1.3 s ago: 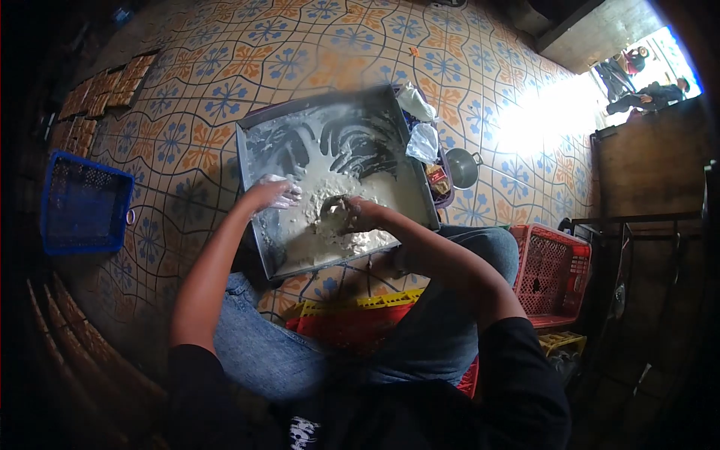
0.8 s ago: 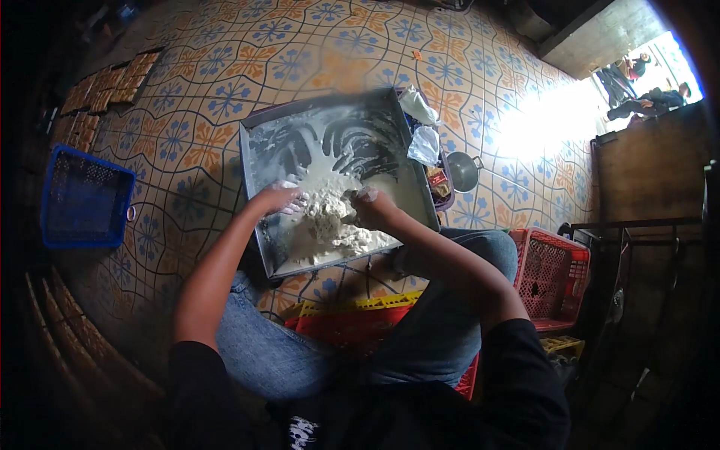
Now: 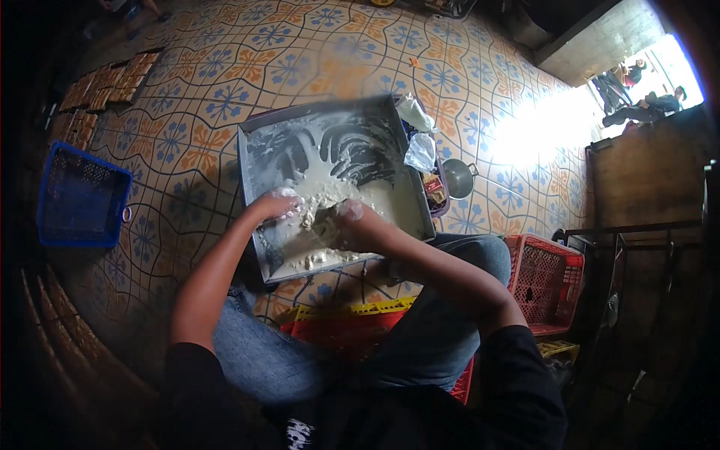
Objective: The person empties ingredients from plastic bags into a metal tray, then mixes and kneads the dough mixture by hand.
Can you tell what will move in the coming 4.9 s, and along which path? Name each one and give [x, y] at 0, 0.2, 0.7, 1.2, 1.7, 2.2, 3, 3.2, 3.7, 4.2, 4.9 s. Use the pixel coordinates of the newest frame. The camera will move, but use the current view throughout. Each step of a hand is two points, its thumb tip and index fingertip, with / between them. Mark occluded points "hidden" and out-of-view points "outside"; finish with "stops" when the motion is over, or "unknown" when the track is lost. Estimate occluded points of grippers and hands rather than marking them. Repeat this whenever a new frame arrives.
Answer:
left hand: [298, 200]/[299, 203] [298, 199]/[297, 205] [299, 202]/[297, 209] [296, 200]/[288, 200] [301, 206]/[298, 209] [298, 206]/[290, 204] [305, 212]/[300, 207] [303, 211]/[300, 207] [298, 210]/[296, 208] [315, 239]/[313, 219] [310, 217]/[303, 206]
right hand: [333, 236]/[332, 225] [338, 243]/[333, 233] [327, 241]/[313, 227] [344, 221]/[347, 217] [345, 224]/[337, 214] [343, 220]/[341, 218] [332, 241]/[324, 229] [335, 238]/[332, 235] [343, 233]/[337, 225] [336, 244]/[334, 231] [345, 231]/[338, 220]

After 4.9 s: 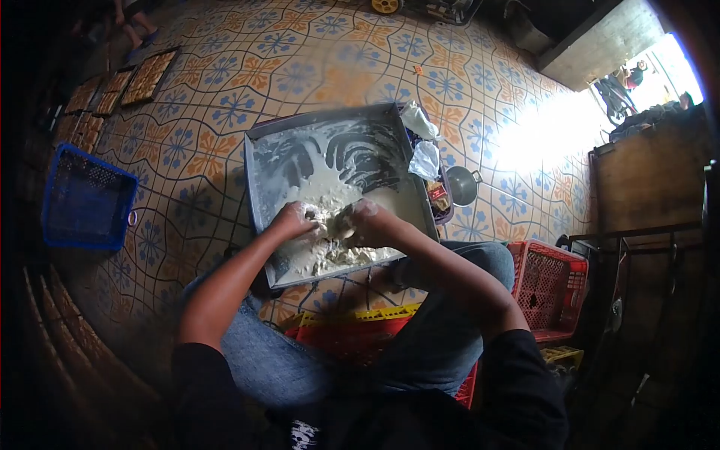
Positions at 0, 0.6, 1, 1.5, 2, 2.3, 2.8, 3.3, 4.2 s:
left hand: [316, 224]/[309, 213] [318, 215]/[314, 202] [308, 203]/[307, 201] [309, 204]/[306, 203] [307, 205]/[303, 204] [306, 203]/[302, 202] [309, 206]/[304, 204] [305, 204]/[299, 192] [321, 213]/[313, 179]
right hand: [350, 238]/[343, 226] [340, 224]/[323, 211] [341, 230]/[343, 230] [342, 215]/[333, 212] [341, 230]/[342, 229] [335, 235]/[340, 226] [331, 248]/[322, 217] [337, 244]/[335, 238] [359, 215]/[359, 185]

